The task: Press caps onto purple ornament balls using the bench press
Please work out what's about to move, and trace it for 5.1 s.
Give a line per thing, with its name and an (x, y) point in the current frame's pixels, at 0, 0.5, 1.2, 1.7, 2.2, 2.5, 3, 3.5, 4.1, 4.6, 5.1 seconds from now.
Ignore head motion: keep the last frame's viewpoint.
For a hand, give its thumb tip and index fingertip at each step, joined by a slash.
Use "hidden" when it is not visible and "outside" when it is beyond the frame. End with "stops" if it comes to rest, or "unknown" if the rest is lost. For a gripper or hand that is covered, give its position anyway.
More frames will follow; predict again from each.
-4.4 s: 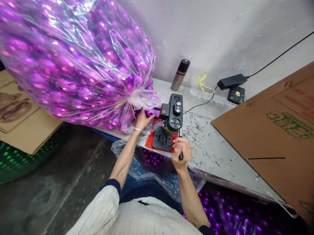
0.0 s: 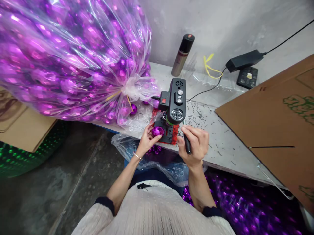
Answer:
black press lever handle: (187, 144) (187, 145) (189, 146) (188, 147) (180, 151) (179, 151) (179, 148) (184, 147) (182, 147) (186, 146) (190, 144)
purple ornament ball: (158, 133) (161, 128) (163, 128) (165, 129) (165, 129) (165, 129) (165, 127) (161, 148) hidden hidden hidden
purple ornament ball: (133, 110) (133, 110) (133, 110) (133, 110) (133, 110) (133, 110) (133, 110) (133, 110) (140, 119) (147, 126) (162, 129)
left hand: (161, 136)/(154, 124) (164, 132)/(161, 120) (167, 135)/(163, 122) (169, 135)/(164, 122) (169, 136)/(164, 122) (169, 136)/(164, 122) (169, 134)/(164, 121) (163, 151)/(157, 132) (138, 107)/(136, 102) (151, 127)/(146, 120) (167, 135)/(160, 123)
right hand: (178, 136)/(181, 128) (178, 137)/(181, 129) (178, 136)/(180, 127) (178, 139)/(177, 134) (177, 140)/(173, 143) (177, 141)/(172, 143) (177, 139)/(172, 142) (180, 135)/(175, 142) (179, 135)/(174, 142) (181, 133)/(176, 139) (185, 129)/(179, 135)

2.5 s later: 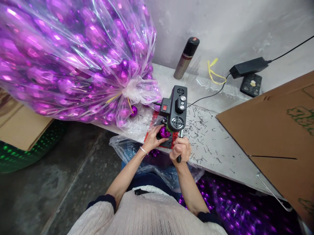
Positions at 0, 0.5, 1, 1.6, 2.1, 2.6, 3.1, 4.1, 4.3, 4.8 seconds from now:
black press lever handle: (179, 157) (179, 154) (184, 154) (182, 153) (186, 153) (190, 151) (186, 154) (178, 156) (175, 154) (182, 154)
purple ornament ball: (165, 133) (165, 131) (160, 153) hidden hidden hidden hidden hidden hidden hidden
purple ornament ball: (133, 111) (133, 111) (133, 111) (140, 121) (146, 130) (162, 133) (164, 132) (165, 133) (165, 133) (160, 151)
left hand: (169, 140)/(165, 125) (169, 138)/(164, 125) (161, 156)/(156, 135) (138, 109)/(137, 103) (150, 131)/(146, 123) (166, 139)/(160, 127) (169, 139)/(164, 124) (168, 138)/(164, 126) (168, 138)/(164, 126) (161, 159)/(156, 138)
right hand: (177, 147)/(172, 149) (177, 146)/(172, 148) (181, 142)/(175, 149) (179, 142)/(174, 149) (182, 140)/(177, 147) (186, 137)/(180, 143) (182, 142)/(175, 145) (177, 147)/(171, 146) (174, 148)/(169, 147) (180, 143)/(173, 147)

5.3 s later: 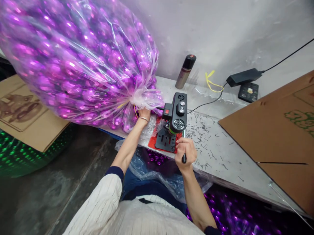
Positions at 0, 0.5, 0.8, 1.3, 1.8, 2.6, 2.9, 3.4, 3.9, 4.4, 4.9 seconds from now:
black press lever handle: (184, 156) (190, 155) (190, 155) (188, 156) (190, 156) (182, 158) (182, 158) (179, 158) (186, 156) (185, 156) (192, 154)
purple ornament ball: hidden (160, 132) (164, 137) (164, 134) (169, 137) (168, 137) (168, 137) (169, 137) (168, 153) hidden hidden
purple ornament ball: hidden (140, 120) (140, 120) (140, 120) (140, 120) (140, 120) (140, 120) (140, 120) (140, 120) (143, 119) (155, 135)
left hand: (148, 109)/(149, 106) (161, 134)/(158, 126) (166, 141)/(161, 131) (167, 140)/(162, 129) (171, 143)/(167, 131) (170, 144)/(166, 132) (170, 144)/(166, 132) (170, 143)/(167, 131) (165, 156)/(160, 140) (146, 123)/(144, 115) (156, 135)/(154, 125)
right hand: (181, 144)/(176, 149) (184, 140)/(179, 146) (185, 141)/(179, 146) (184, 142)/(179, 147) (184, 141)/(179, 146) (179, 148)/(175, 148) (180, 149)/(174, 148) (178, 148)/(173, 150) (184, 143)/(178, 148) (183, 143)/(177, 149) (187, 139)/(180, 146)

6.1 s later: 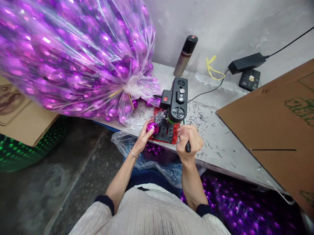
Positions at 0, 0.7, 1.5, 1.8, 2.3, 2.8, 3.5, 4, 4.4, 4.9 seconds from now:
black press lever handle: (187, 146) (187, 146) (186, 147) (183, 148) (180, 149) (179, 148) (183, 148) (183, 148) (190, 145) (188, 146)
purple ornament ball: (153, 129) (161, 128) (166, 127) (166, 127) (166, 128) (166, 128) (158, 154) hidden hidden hidden
purple ornament ball: hidden hidden hidden hidden hidden hidden hidden hidden (152, 124) (157, 129)
left hand: (153, 128)/(152, 119) (166, 133)/(161, 121) (169, 134)/(165, 121) (169, 135)/(165, 122) (169, 136)/(165, 122) (169, 134)/(165, 122) (158, 144)/(154, 126) (153, 101)/(150, 99) (152, 122)/(150, 116) (160, 130)/(157, 122)
right hand: (184, 131)/(177, 137) (182, 132)/(176, 137) (182, 132)/(176, 138) (180, 135)/(174, 138) (178, 138)/(172, 139) (176, 139)/(171, 139) (180, 135)/(174, 139) (180, 135)/(174, 140) (185, 130)/(178, 137) (183, 131)/(177, 136)

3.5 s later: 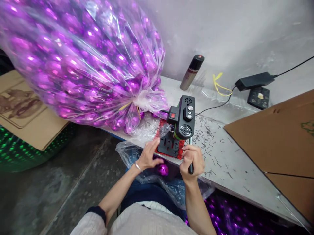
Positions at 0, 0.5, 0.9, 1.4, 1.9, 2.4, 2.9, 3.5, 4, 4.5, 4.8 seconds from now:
black press lever handle: (190, 166) (190, 166) (199, 165) (197, 166) (196, 165) (196, 167) (187, 166) (184, 165) (192, 165) (191, 166) (194, 165)
purple ornament ball: hidden hidden (157, 135) (162, 141) (169, 141) (171, 140) (171, 140) (171, 141) (170, 156) hidden hidden
left hand: (163, 157)/(160, 138) (159, 112)/(156, 110) (158, 135)/(156, 127) (166, 143)/(162, 133) (174, 148)/(169, 135) (176, 147)/(169, 133) (175, 148)/(169, 134) (176, 147)/(170, 134) (159, 138)/(157, 126) (150, 114)/(149, 110) (162, 136)/(158, 127)
right hand: (187, 152)/(181, 156) (188, 152)/(181, 156) (193, 148)/(185, 154) (192, 148)/(184, 153) (192, 149)/(184, 153) (192, 149)/(185, 154) (185, 155)/(179, 154) (184, 156)/(177, 156) (189, 150)/(182, 155) stops

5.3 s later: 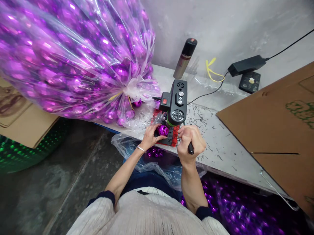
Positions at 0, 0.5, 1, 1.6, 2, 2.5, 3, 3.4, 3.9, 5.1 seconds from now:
black press lever handle: (190, 148) (189, 149) (180, 151) (174, 149) (187, 148) (183, 150) (187, 148) (189, 148) (186, 141) (186, 141)
purple ornament ball: (163, 131) (166, 129) (166, 130) (166, 129) (164, 144) hidden hidden hidden hidden hidden
purple ornament ball: hidden hidden hidden hidden hidden hidden (151, 123) (156, 129) (172, 162) hidden
left hand: (167, 138)/(162, 125) (170, 134)/(165, 123) (170, 135)/(165, 124) (170, 134)/(166, 124) (168, 153)/(163, 135) (143, 103)/(141, 104) (154, 126)/(151, 116) (160, 133)/(157, 121) (173, 172)/(175, 153) (132, 119)/(132, 112)
right hand: (185, 131)/(178, 137) (184, 133)/(177, 138) (177, 141)/(172, 142) (175, 142)/(170, 143) (184, 135)/(177, 141) (181, 137)/(174, 143) (183, 134)/(176, 141) (184, 133)/(177, 138) (165, 166)/(174, 153) (147, 150)/(143, 143)

